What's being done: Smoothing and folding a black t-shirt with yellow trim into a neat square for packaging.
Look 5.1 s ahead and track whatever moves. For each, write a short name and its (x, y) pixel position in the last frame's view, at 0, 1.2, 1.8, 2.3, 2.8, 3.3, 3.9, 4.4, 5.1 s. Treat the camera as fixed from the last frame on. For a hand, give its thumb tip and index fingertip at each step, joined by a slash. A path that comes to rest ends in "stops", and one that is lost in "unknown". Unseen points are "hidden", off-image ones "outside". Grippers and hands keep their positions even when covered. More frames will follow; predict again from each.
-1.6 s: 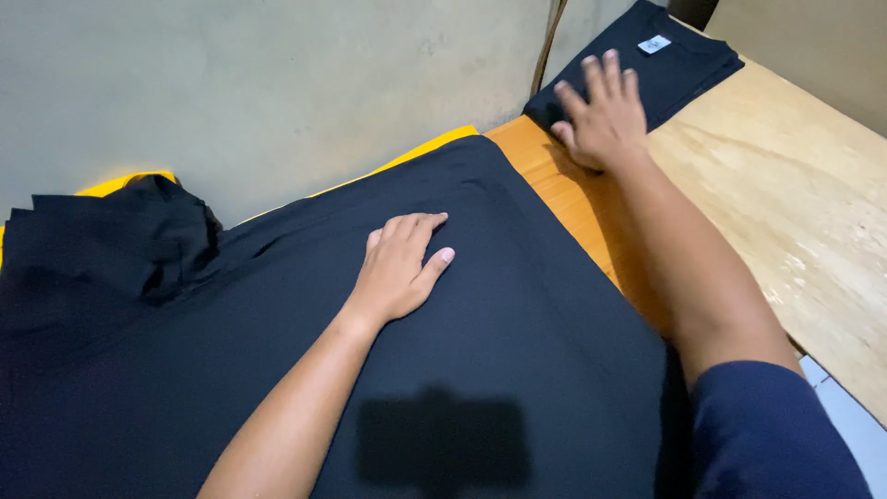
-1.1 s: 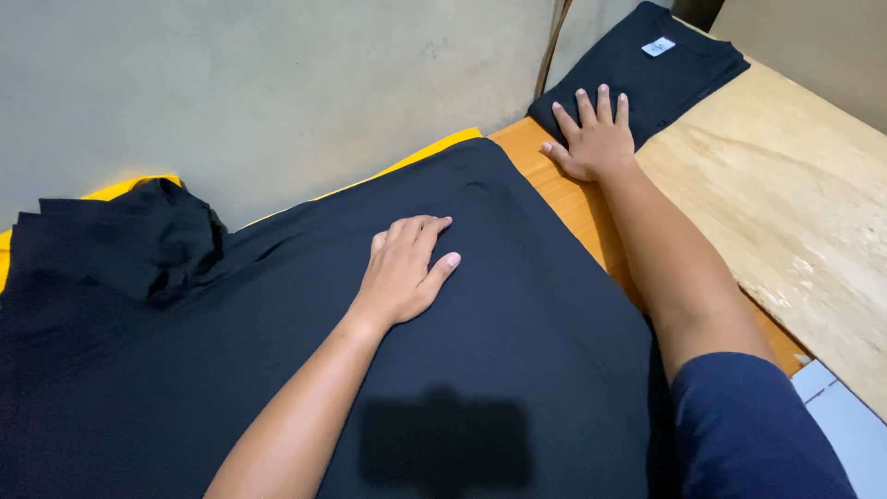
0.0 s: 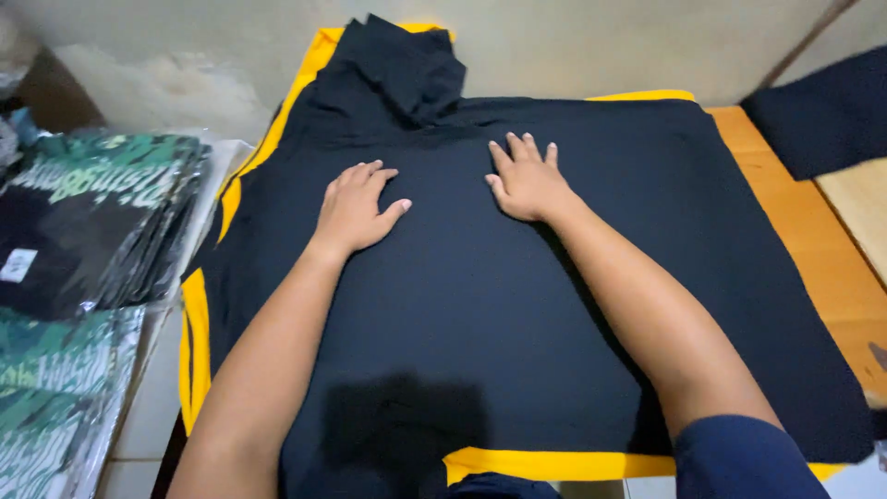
black t-shirt: (506, 263) (479, 243) (490, 246) (486, 243) (485, 240) (501, 193) (496, 198) (479, 191) (482, 187)
left hand: (402, 203)/(393, 173) (402, 403)/(409, 386) (388, 391)/(398, 371) (294, 445)/(308, 399) (246, 376)/(265, 341) (310, 165)/(305, 149) (318, 179)/(324, 169) (468, 221)/(449, 207) (454, 204)/(439, 198)
right hand: (490, 177)/(495, 145) (441, 415)/(435, 357) (453, 382)/(434, 358) (667, 408)/(624, 358) (764, 379)/(738, 353) (731, 237)/(731, 213) (729, 248)/(722, 216) (711, 242)/(707, 206) (724, 239)/(725, 207)

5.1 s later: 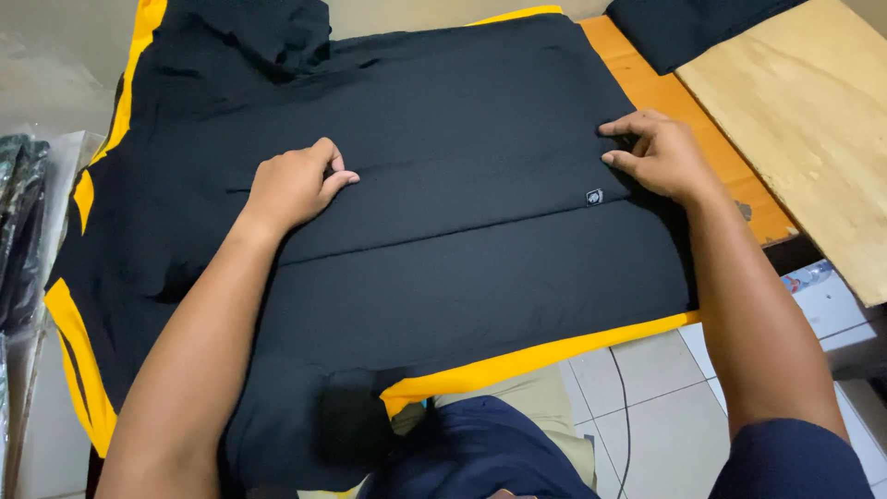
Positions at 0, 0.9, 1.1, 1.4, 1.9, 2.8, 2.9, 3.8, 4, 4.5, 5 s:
black t-shirt: (388, 155) (386, 157) (387, 155) (387, 151) (378, 159) (383, 172) (389, 172) (384, 173) (384, 168) (374, 163) (385, 166)
left hand: (348, 174)/(332, 170) (357, 167)/(340, 174) (370, 168)/(356, 163) (429, 211)/(439, 171) (395, 222)/(383, 177) (184, 221)/(143, 225) (201, 232)/(160, 223) (158, 233)/(133, 192) (170, 237)/(139, 209) (133, 235)/(115, 206) (135, 233)/(115, 235)
right hand: (610, 161)/(606, 130) (607, 134)/(616, 126) (599, 138)/(620, 118) (518, 186)/(510, 139) (555, 188)/(565, 139) (268, 210)/(268, 164) (243, 207)/(249, 165) (251, 162)/(255, 138) (215, 165)/(237, 154) (212, 145)/(233, 134) (240, 150)/(250, 137)

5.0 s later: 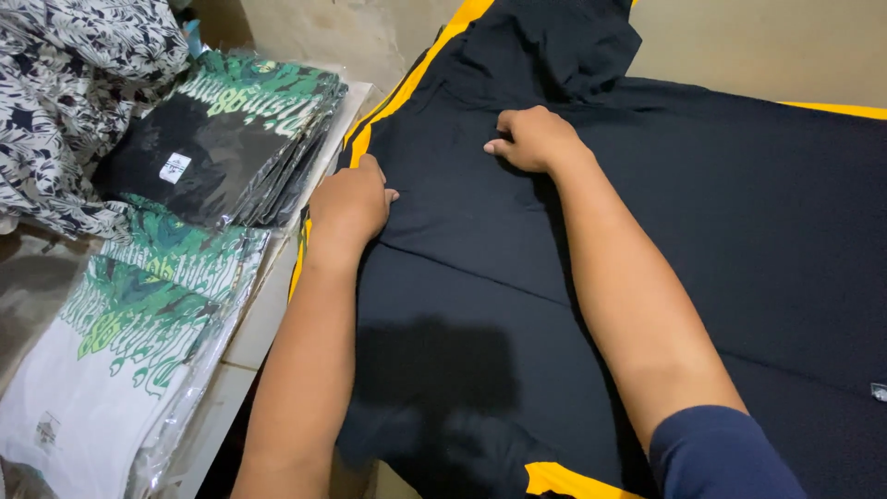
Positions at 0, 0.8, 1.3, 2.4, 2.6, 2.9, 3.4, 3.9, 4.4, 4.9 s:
black t-shirt: (631, 215) (632, 219) (627, 218) (636, 215) (639, 218) (638, 214) (625, 214) (609, 210) (614, 209) (632, 224)
left hand: (386, 191)/(370, 185) (390, 189)/(360, 179) (390, 191)/(357, 191) (368, 230)/(354, 230) (367, 230)/(350, 224) (472, 212)/(460, 175) (497, 253)/(488, 197) (505, 253)/(476, 194) (463, 271)/(447, 194) (391, 242)/(406, 205)
right hand: (491, 145)/(502, 133) (480, 136)/(499, 114) (424, 254)/(430, 194) (481, 138)/(491, 121) (479, 140)/(491, 126) (480, 127)/(499, 107) (492, 263)/(517, 206) (616, 295)/(643, 234) (865, 388)/outside outside

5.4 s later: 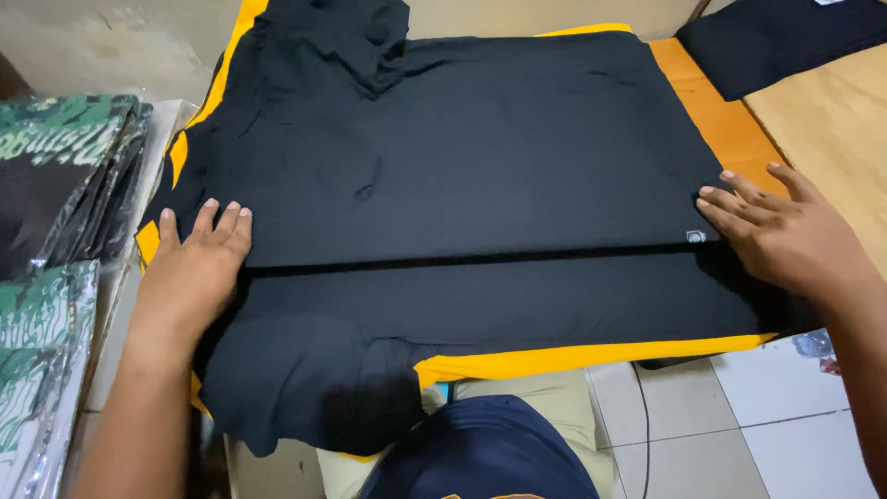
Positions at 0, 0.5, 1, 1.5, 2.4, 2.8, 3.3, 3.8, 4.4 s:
left hand: (234, 259)/(238, 217) (263, 305)/(265, 227) (430, 200)/(404, 192) (439, 200)/(401, 195) (517, 250)/(489, 195) (508, 247)/(483, 191) (508, 231)/(491, 187) (447, 239)/(446, 203) (432, 189)/(417, 181)
right hand: (731, 234)/(712, 201) (717, 274)/(707, 211) (624, 184)/(653, 181) (640, 182)/(658, 156) (552, 224)/(565, 173) (678, 202)/(705, 157) (632, 193)/(639, 163) (694, 220)/(705, 211) (710, 186)/(720, 170)

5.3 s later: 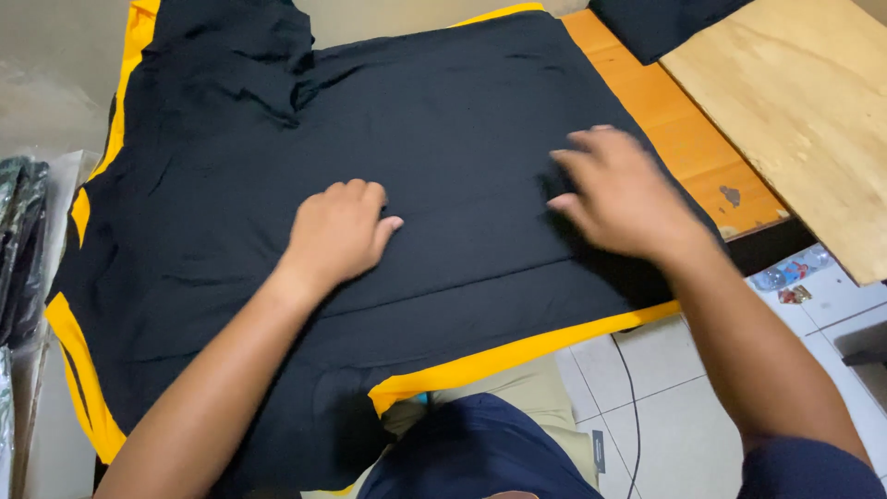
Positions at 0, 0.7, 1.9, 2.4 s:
left hand: (396, 221)/(379, 207) (402, 233)/(390, 193) (201, 205)/(186, 175) (187, 221)/(180, 193)
right hand: (563, 203)/(567, 155) (595, 200)/(606, 150) (288, 199)/(284, 175) (280, 212)/(276, 181)

